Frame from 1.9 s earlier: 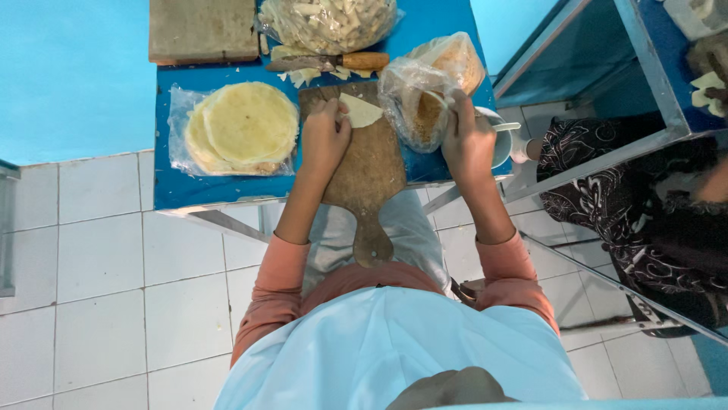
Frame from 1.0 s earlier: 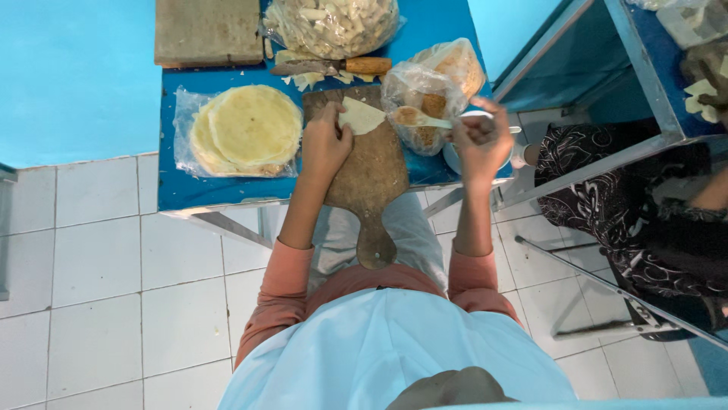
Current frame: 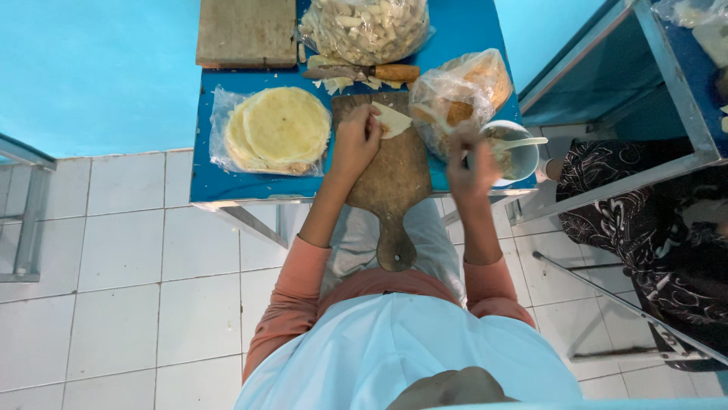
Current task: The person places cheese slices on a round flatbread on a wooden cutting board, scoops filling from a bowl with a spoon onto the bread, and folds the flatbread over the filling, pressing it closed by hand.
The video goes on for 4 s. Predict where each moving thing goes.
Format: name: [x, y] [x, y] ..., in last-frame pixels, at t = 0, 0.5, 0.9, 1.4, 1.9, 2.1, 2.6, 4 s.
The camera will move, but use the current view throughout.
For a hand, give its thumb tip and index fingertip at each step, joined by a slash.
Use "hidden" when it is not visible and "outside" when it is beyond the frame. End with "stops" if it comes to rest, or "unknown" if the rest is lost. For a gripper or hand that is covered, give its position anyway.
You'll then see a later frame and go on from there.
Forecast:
small plastic filling spoon: [439, 121] [475, 131] stops
left hand: [376, 123]/[376, 114] [379, 129]/[380, 121] [378, 129]/[381, 123] [378, 129]/[379, 113] [386, 133]/[383, 123] [389, 135]/[385, 124] [390, 115]/[387, 114] [388, 116]/[387, 113]
right hand: [455, 137]/[462, 130] [433, 129]/[438, 114] [407, 121]/[407, 94] [388, 128]/[387, 95] [400, 132]/[391, 101] [400, 123]/[397, 89] [402, 113]/[391, 86] [397, 121]/[399, 89]

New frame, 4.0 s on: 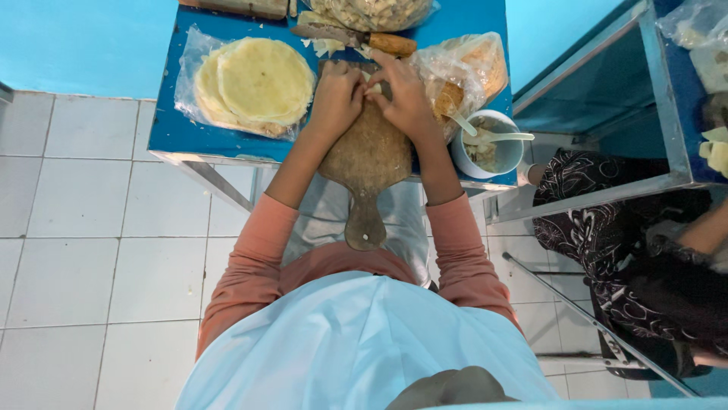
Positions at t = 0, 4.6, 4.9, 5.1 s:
right hand: [370, 94]/[373, 58] [388, 89]/[384, 52] stops

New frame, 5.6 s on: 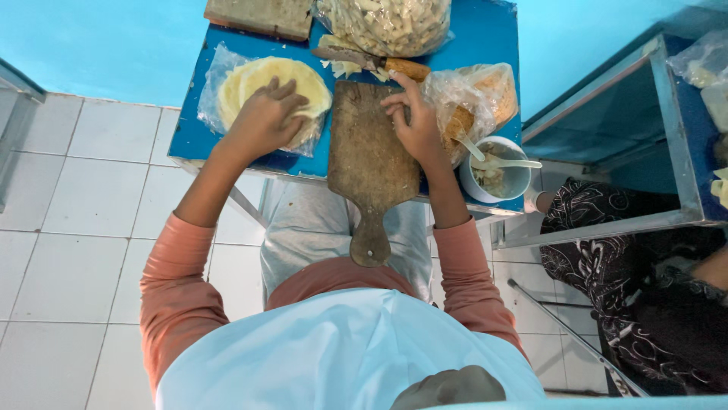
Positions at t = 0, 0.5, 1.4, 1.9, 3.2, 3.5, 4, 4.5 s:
thin round flatbread sheet: hidden [249, 51] [362, 155] [369, 166] [424, 163] [414, 152] [370, 171] [375, 179]
small bunch of round flatbreads: [282, 91] [245, 48] [348, 151] [349, 160] [281, 96] [274, 95] stops
left hand: [302, 123]/[303, 102] [209, 32]/[228, 37] [358, 169]/[353, 157] [357, 172]/[347, 165] [270, 76]/[245, 55] [330, 131]/[344, 125] [352, 162]/[370, 165] [352, 158]/[366, 163]
right hand: [397, 107]/[395, 73] [397, 94]/[409, 60] [362, 186]/[406, 141] [387, 166]/[417, 138] [461, 139]/[496, 117] [421, 143]/[439, 128] [395, 166]/[433, 128] [398, 166]/[432, 123]

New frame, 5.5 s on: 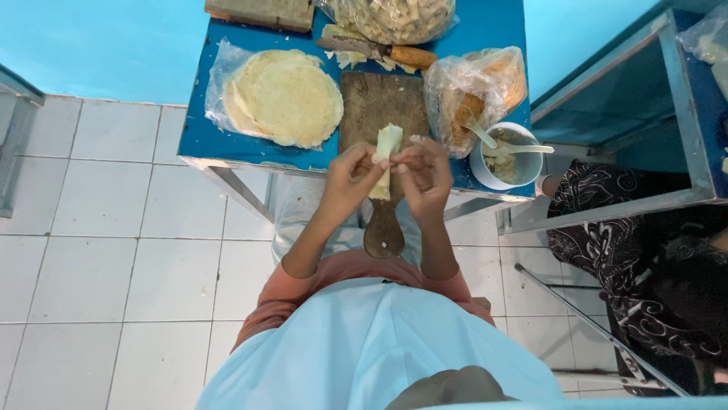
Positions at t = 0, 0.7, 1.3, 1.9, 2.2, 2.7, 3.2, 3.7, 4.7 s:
thin round flatbread sheet: [386, 159] [401, 165] [392, 174] [399, 177] [396, 186] [401, 182] [400, 177] [395, 195] [420, 178]
left hand: [387, 165]/[383, 160] [387, 165]/[379, 165] [377, 152]/[372, 156] [375, 158]/[380, 149] [385, 161]/[371, 168] [377, 164]/[368, 151] [361, 153]/[357, 135] [387, 176]/[380, 173] [369, 150]/[366, 157]
right hand: [400, 165]/[420, 140] [416, 166]/[436, 138] [408, 171]/[426, 141] [409, 170]/[433, 144] [414, 171]/[439, 145] [413, 167]/[440, 131] [424, 165]/[444, 138] [405, 188]/[432, 143] [460, 156]/[487, 139]

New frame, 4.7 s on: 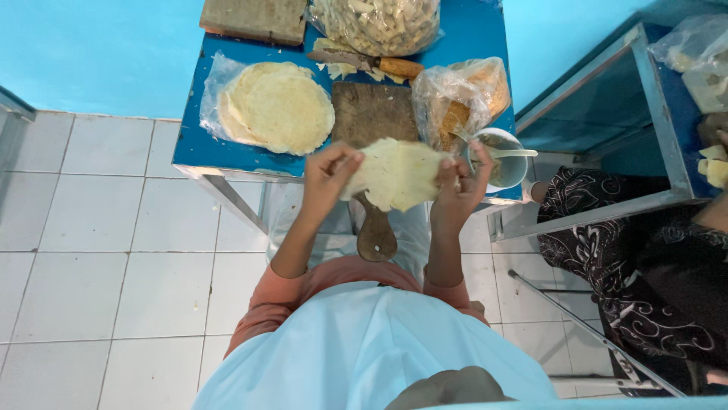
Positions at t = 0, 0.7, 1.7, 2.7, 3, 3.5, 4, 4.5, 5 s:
thin round flatbread sheet: [404, 173] [429, 167] [378, 129] [380, 121] [380, 121] [380, 121] hidden hidden hidden
thin round flatbread sheet: [378, 173] [278, 110] [279, 120] [368, 166] [391, 132] [376, 119] stops
small bunch of round flatbreads: [281, 108] [281, 108] [281, 108] [281, 108] [281, 108] [281, 108] [285, 94] [285, 95] [309, 92]
left hand: [358, 157]/[356, 163] [305, 124]/[264, 100] [333, 117]/[333, 100] [358, 173]/[352, 142] [373, 118]/[369, 98] [353, 160]/[355, 154] [316, 147]/[310, 118] [312, 128]/[309, 115] [282, 87]/[284, 84]
right hand: [446, 161]/[472, 144] [442, 165]/[469, 135] [403, 124]/[410, 85] [379, 165]/[391, 113] [416, 119]/[430, 76] [405, 159]/[402, 151] [420, 169]/[413, 154] [418, 171]/[408, 157] [408, 165]/[414, 143]

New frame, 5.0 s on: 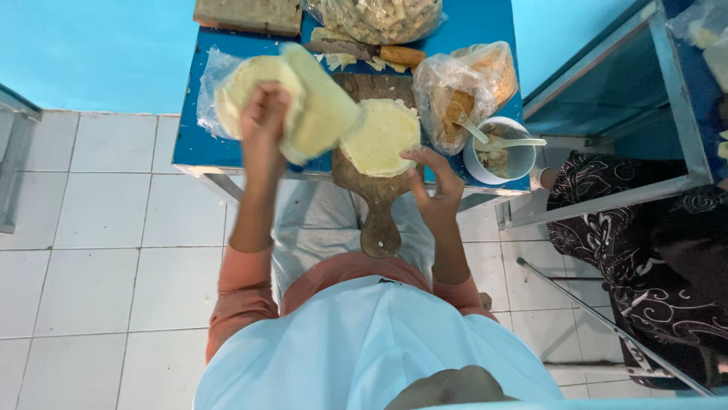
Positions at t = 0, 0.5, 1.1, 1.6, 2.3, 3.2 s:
thin round flatbread sheet: [315, 108] [394, 175] [394, 188] [405, 162] [392, 212] [381, 131]
small bunch of round flatbreads: [309, 105] [387, 177] [380, 188] [322, 142] [280, 112] [280, 112]
left hand: [283, 97]/[284, 93] [385, 172]/[385, 168] [370, 180]/[369, 176] [276, 136]/[278, 138] [379, 187]/[389, 162] [359, 157]/[358, 153]
right hand: [411, 170]/[417, 149] [392, 170]/[416, 137] [401, 172]/[420, 143] [456, 162]/[476, 145] [422, 195]/[434, 169] [410, 161]/[414, 159]

